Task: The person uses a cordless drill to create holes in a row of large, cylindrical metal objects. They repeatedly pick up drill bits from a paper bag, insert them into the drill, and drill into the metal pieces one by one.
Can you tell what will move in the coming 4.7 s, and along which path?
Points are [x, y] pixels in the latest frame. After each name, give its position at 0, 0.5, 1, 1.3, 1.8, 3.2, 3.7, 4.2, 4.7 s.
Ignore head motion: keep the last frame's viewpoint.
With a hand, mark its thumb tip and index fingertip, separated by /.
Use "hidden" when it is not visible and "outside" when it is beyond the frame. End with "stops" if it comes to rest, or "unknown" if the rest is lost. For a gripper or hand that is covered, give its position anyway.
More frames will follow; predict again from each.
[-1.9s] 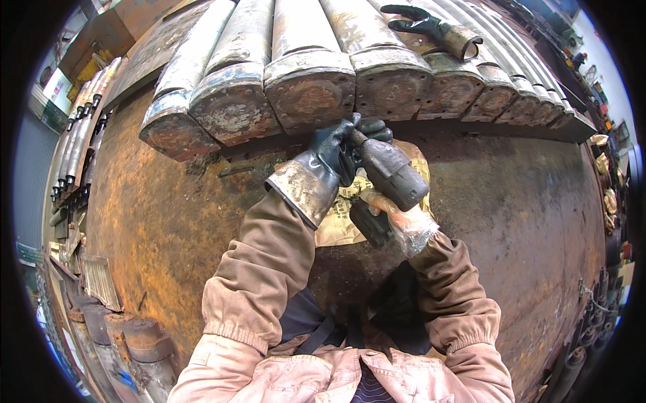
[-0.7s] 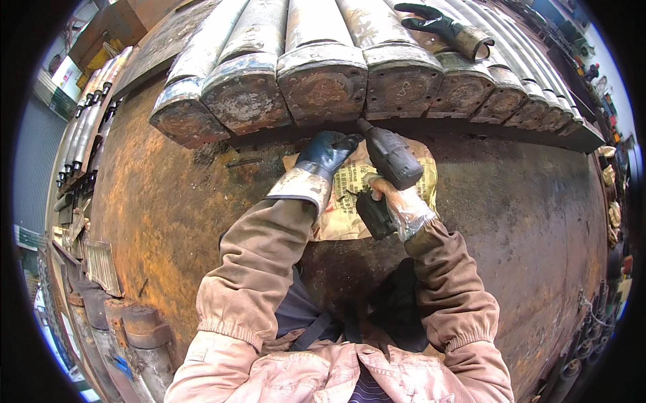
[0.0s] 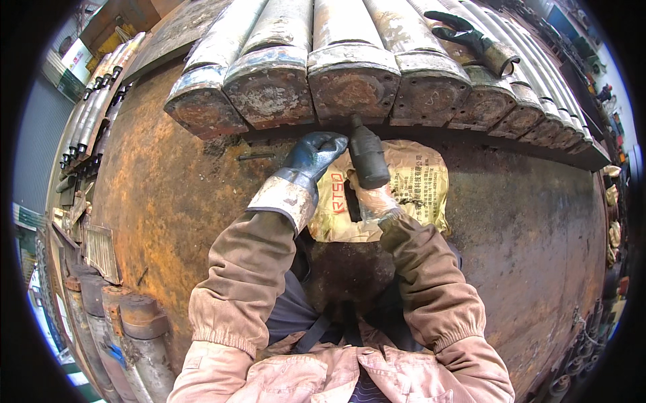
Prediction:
black cordless drill: [367, 161] [355, 161] [353, 160] [352, 161] [357, 164] [404, 192] [396, 173] [340, 155] [321, 153]
left hand: [334, 145]/[336, 142] [315, 142]/[318, 136] [321, 140]/[322, 137] [326, 135]/[327, 136] [327, 131]/[329, 131] [376, 119]/[383, 121] [353, 155]/[345, 141] [294, 141]/[295, 136] [277, 137]/[278, 131]
right hand: [346, 173]/[345, 170] [338, 170]/[341, 169] [342, 175]/[350, 158] [343, 175]/[352, 160] [352, 180]/[362, 160] [381, 204]/[389, 172] [375, 185]/[381, 189] [320, 167]/[327, 175] [319, 158]/[317, 151]

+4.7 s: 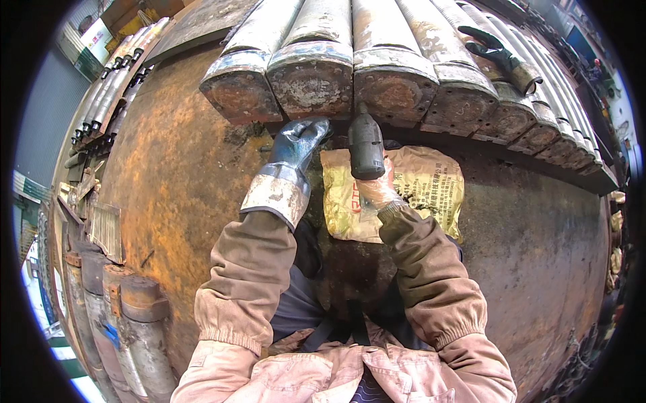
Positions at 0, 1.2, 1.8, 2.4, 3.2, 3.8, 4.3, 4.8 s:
black cordless drill: [365, 148] [369, 153] [387, 173] [430, 186] [435, 164] [394, 135] [378, 129] [377, 131]
left hand: [326, 126]/[327, 121] [336, 123]/[336, 120] [360, 115]/[376, 128] [403, 114]/[423, 123] [384, 129]/[373, 124] [344, 133]/[342, 128] [334, 125]/[334, 124] [340, 118]/[341, 118]
right hand: [363, 153]/[362, 146] [365, 165]/[378, 145] [363, 157]/[360, 135] [405, 198]/[407, 182] [410, 177]/[409, 158] [368, 147]/[369, 130] [361, 144]/[375, 126] [368, 147]/[381, 129]

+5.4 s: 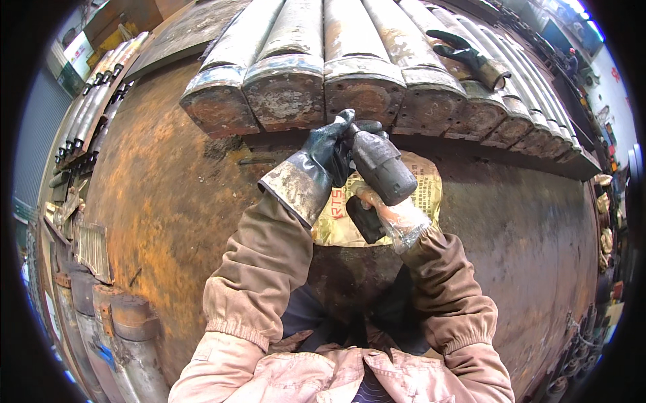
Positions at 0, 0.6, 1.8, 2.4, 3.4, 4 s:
black cordless drill: [381, 172] [423, 199] [474, 188] [497, 196] [470, 184] [458, 177]
yellow printed paper bag: [370, 199] [370, 199] [370, 199] [365, 199] [349, 197] [303, 201]
left hand: [345, 111]/[373, 127] [396, 132]/[405, 137] [373, 164]/[359, 145] [306, 196]/[277, 189] [276, 208]/[260, 211] [234, 210]/[229, 212]
right hand: [360, 169]/[351, 142] [401, 213]/[406, 171] [452, 197]/[453, 176] [480, 205]/[471, 184] [456, 191]/[453, 172] [443, 187]/[438, 166]

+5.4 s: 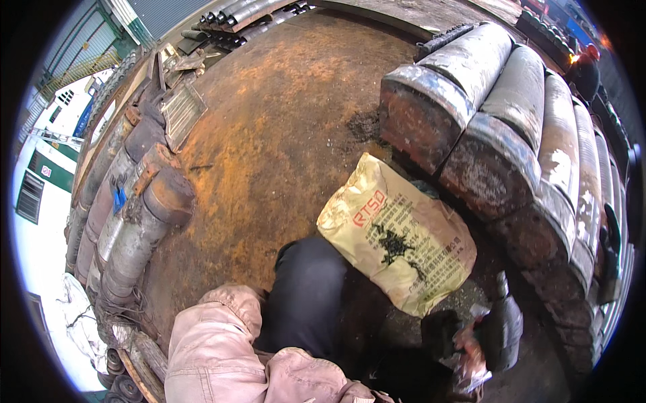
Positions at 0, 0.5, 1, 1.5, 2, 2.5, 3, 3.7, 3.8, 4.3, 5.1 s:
black cordless drill: [492, 330] [477, 340] [429, 342] [450, 327] [461, 331] [471, 300] [497, 255] [494, 244] [493, 240] [495, 243] [482, 268]
left hand: [299, 295]/[300, 289] [293, 275]/[295, 271] [282, 260]/[288, 257] [271, 215]/[278, 212] [401, 176]/[419, 173] [407, 199]/[420, 213] [410, 186]/[426, 196] [430, 171]/[446, 183] [425, 156]/[445, 177] [432, 145]/[455, 179] [468, 170]/[474, 202]
right hand: [484, 325]/[494, 309] [467, 314]/[476, 303] [415, 319]/[435, 306] [427, 309]/[445, 293] [444, 318]/[460, 301] [453, 286]/[467, 272] [480, 240]/[486, 228] [473, 233]/[489, 232] [473, 231]/[489, 230] [479, 226]/[491, 224] [455, 262]/[472, 248]

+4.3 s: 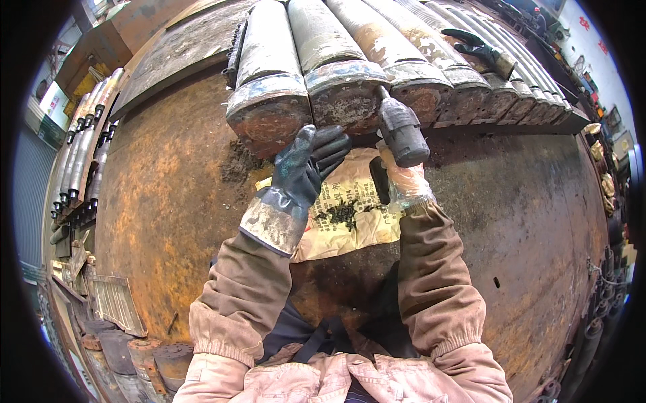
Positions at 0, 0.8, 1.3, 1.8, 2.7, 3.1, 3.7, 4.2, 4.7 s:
black cordless drill: [400, 135] [409, 155] [400, 192] [388, 190] [399, 191] [409, 169] [400, 157] [395, 153] [396, 152]
left hand: [300, 127]/[334, 130] [335, 117]/[360, 129] [358, 125]/[376, 132] [342, 133]/[362, 135] [345, 136]/[369, 138] [349, 156]/[349, 155] [341, 163]/[332, 149] [330, 161]/[329, 151] [334, 150]/[338, 145]
right hand: [378, 138]/[384, 129] [391, 172]/[390, 154] [381, 212]/[378, 186] [369, 202]/[364, 160] [382, 215]/[377, 166] [389, 185]/[389, 175] [385, 174]/[379, 166] [378, 165]/[383, 150] [383, 162]/[384, 156]

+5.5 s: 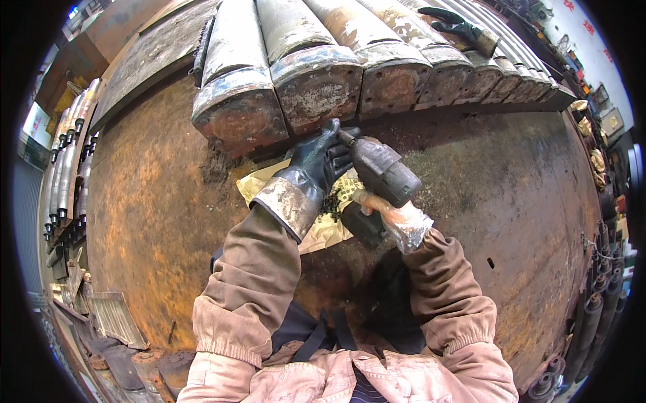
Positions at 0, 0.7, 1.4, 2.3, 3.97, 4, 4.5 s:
black cordless drill: [381, 176] [375, 186] [371, 186] [371, 187] [352, 156] [351, 157] [344, 157]
left hand: [331, 120]/[354, 136] [327, 126]/[352, 129] [321, 132]/[343, 127] [321, 129]/[346, 130] [311, 152]/[308, 142] stops
right hand: [359, 197]/[360, 178] [356, 207]/[355, 170] [351, 207]/[350, 180] [354, 204]/[350, 185] [345, 168]/[344, 164] [344, 166]/[341, 162] [342, 156]/[338, 132]

